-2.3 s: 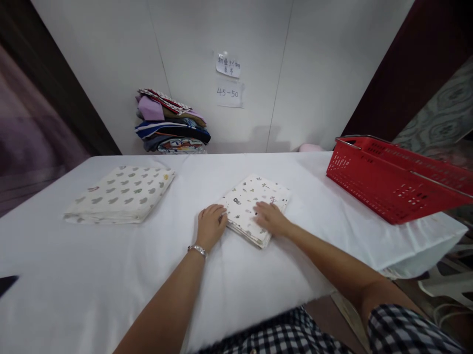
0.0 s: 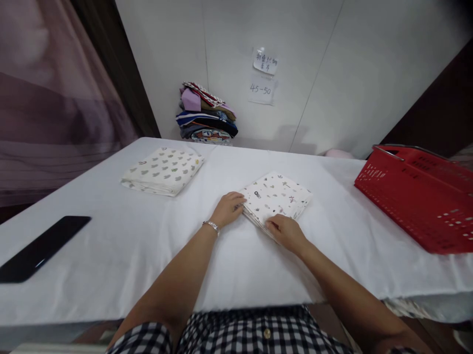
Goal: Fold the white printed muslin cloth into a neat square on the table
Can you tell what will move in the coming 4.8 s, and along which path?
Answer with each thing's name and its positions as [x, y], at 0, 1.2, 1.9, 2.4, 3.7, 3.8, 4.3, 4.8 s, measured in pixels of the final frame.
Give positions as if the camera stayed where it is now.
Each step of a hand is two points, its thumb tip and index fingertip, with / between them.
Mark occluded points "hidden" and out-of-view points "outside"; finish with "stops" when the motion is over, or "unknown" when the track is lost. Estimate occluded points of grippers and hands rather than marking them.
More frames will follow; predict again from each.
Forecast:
white muslin cloth with small animal and palm prints: [274, 202] [276, 201] [276, 206] [275, 205] [263, 210] [264, 210] [263, 212] [258, 212]
left hand: [242, 206]/[248, 202] [245, 203]/[243, 206] [248, 207]/[241, 216] [250, 209]/[245, 204] [236, 204]/[231, 200] [236, 204]/[231, 200] [235, 203]/[230, 200] [226, 199]/[225, 196]
right hand: [268, 223]/[269, 230] [276, 233]/[271, 230] [298, 209]/[306, 203] [298, 206]/[289, 207] [292, 205]/[286, 206] [292, 204]/[287, 205] [297, 198]/[294, 200] [295, 200]/[294, 196]

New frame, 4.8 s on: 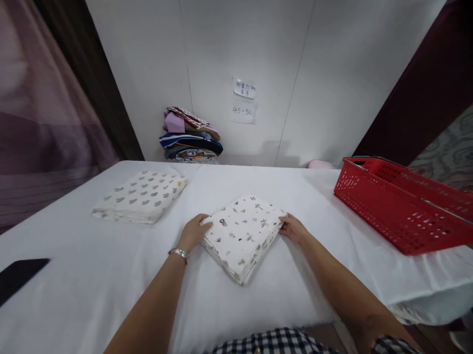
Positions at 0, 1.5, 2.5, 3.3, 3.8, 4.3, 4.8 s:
left hand: [210, 222]/[209, 218] [218, 220]/[210, 211] [212, 221]/[199, 208] [212, 247]/[206, 258] [210, 256]/[205, 270] [217, 257]/[207, 272] [214, 257]/[208, 267]
right hand: [279, 216]/[279, 212] [283, 224]/[282, 214] [272, 220]/[275, 213] [282, 227]/[283, 219] stops

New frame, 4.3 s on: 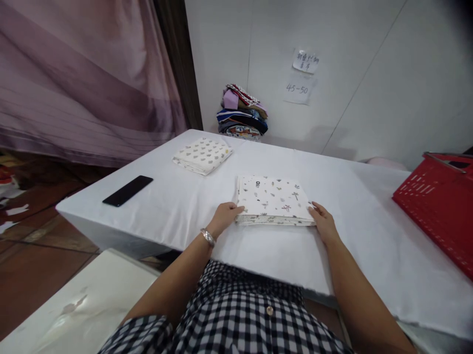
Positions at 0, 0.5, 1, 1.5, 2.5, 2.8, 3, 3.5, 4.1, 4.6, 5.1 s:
left hand: [244, 208]/[236, 215] [242, 208]/[236, 213] [242, 207]/[236, 213] [242, 208]/[236, 214] [241, 209]/[234, 217] [240, 208]/[236, 213] [243, 205]/[235, 212] [242, 212]/[236, 215] [246, 215]/[238, 214] [241, 201]/[236, 199] [241, 201]/[235, 206]

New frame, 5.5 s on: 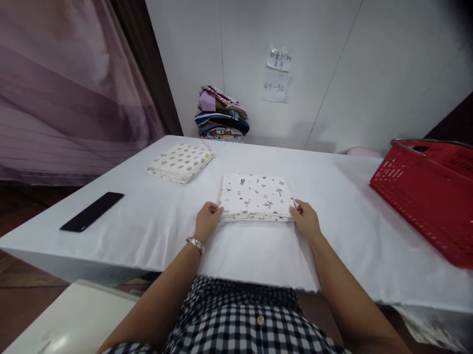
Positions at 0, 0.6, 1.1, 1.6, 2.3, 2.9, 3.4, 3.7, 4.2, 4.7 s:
left hand: [222, 208]/[218, 210] [221, 210]/[218, 207] [221, 210]/[227, 207] [244, 216]/[246, 215] [243, 216]/[243, 219] [237, 188]/[233, 181] [237, 195]/[230, 185] [241, 189]/[232, 180] [240, 183]/[232, 176] [240, 183]/[231, 176]
right hand: [292, 207]/[294, 201] [294, 207]/[292, 199] [281, 213]/[276, 211] [276, 217]/[270, 212] [238, 193]/[237, 181] [228, 199]/[224, 186] [272, 186]/[276, 179] [270, 188]/[275, 180] [270, 188]/[274, 180] [249, 186]/[253, 178]

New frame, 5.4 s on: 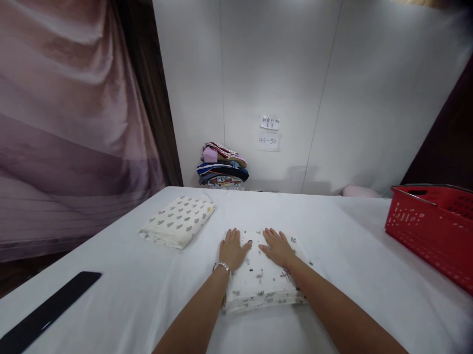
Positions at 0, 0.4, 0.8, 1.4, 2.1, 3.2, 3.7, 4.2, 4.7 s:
right hand: [261, 245]/[263, 232] [260, 244]/[263, 232] [260, 248]/[262, 235] [261, 248]/[263, 235] [307, 263]/[307, 251] [285, 293]/[282, 268] [291, 308]/[285, 279] [304, 313]/[296, 284] [290, 316]/[281, 286]

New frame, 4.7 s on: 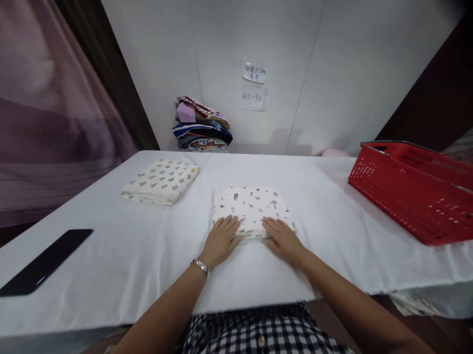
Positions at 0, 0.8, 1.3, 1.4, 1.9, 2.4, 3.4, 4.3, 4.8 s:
left hand: [242, 237]/[243, 223] [221, 202]/[216, 196] [226, 188]/[217, 185] [226, 189]/[218, 186] [224, 186]/[217, 182] [226, 205]/[223, 198] [238, 237]/[238, 231] [215, 209]/[219, 200] [214, 208]/[219, 201]
right hand: [266, 241]/[260, 225] [277, 202]/[278, 192] [270, 190]/[272, 185] [270, 190]/[271, 185] [269, 187]/[272, 180] [266, 207]/[261, 201] [297, 210]/[286, 204] [260, 254]/[250, 238] [259, 258]/[247, 246]

